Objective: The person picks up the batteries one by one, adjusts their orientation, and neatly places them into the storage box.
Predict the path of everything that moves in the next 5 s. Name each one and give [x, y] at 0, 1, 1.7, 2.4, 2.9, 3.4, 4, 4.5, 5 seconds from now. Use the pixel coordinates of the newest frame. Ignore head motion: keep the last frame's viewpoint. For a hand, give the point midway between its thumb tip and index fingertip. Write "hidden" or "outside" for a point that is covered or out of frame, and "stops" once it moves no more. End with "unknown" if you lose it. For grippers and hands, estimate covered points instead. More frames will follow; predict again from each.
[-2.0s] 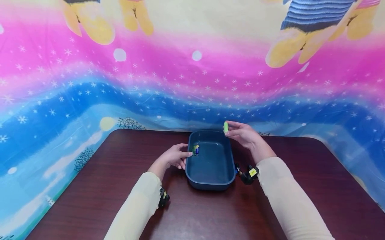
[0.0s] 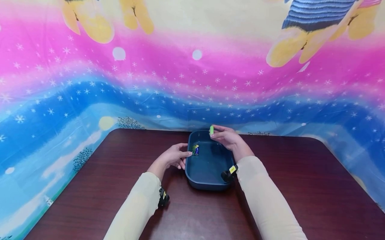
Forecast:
light green battery: [212, 131] [207, 135] [206, 142] [202, 149] stops
right hand: [214, 130] [210, 134] [207, 142] [203, 149] [201, 150] [201, 150] [202, 150] [202, 150] [210, 129]

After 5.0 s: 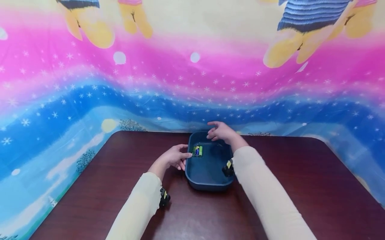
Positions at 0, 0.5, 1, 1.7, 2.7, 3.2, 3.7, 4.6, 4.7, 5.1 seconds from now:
dark green and black battery: [252, 172] [252, 172] [253, 173] [252, 166] [252, 157] [243, 144] [236, 140] [226, 133] [224, 132] [221, 131]
right hand: [210, 130] [246, 146] [255, 173] [254, 168] [253, 157] [244, 145] [237, 140] [227, 134] [226, 133] [222, 131]

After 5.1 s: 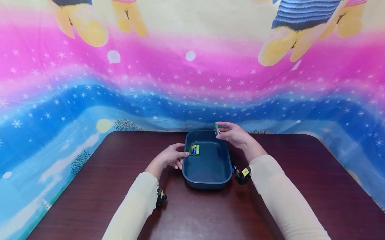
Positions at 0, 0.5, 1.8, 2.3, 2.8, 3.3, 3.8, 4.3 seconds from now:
dark green and black battery: [217, 129] [213, 131] [204, 138] [203, 142] [204, 145] [202, 148] stops
right hand: [219, 130] [215, 131] [206, 138] [205, 143] [204, 146] [203, 150] stops

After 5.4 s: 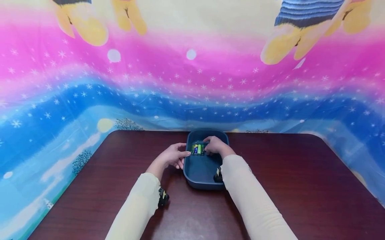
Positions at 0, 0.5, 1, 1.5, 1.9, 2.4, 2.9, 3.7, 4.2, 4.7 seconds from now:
black and gold battery: hidden hidden hidden [239, 169] [239, 169] [249, 166] [256, 167] [258, 166] [259, 167] [253, 151]
dark teal storage box: [208, 159] [208, 159] [208, 159] [208, 159] [212, 160] [216, 159] stops
right hand: [207, 146] [207, 146] [212, 132] [242, 160] [246, 168] [249, 169] [258, 170] [259, 168] [261, 170] [255, 152]

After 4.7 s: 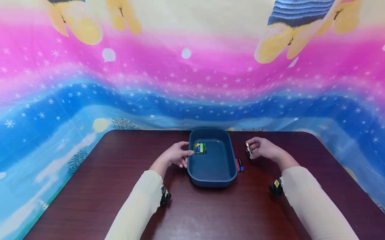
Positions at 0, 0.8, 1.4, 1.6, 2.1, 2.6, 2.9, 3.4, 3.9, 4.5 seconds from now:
black and gold battery: [248, 149] [237, 135] [230, 130] [228, 130] [224, 132] [219, 132] [215, 134] [209, 139] [209, 144] [208, 147]
right hand: [251, 150] [239, 136] [233, 131] [231, 130] [227, 132] [222, 132] [217, 134] [210, 139] [210, 144] [210, 149]

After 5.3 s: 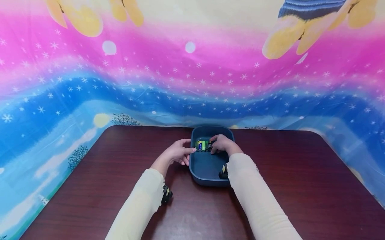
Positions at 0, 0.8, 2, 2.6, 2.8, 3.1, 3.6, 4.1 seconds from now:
right hand: [212, 147] [214, 141] [244, 158] [247, 163] [247, 162] [249, 163] [257, 164] [250, 164]

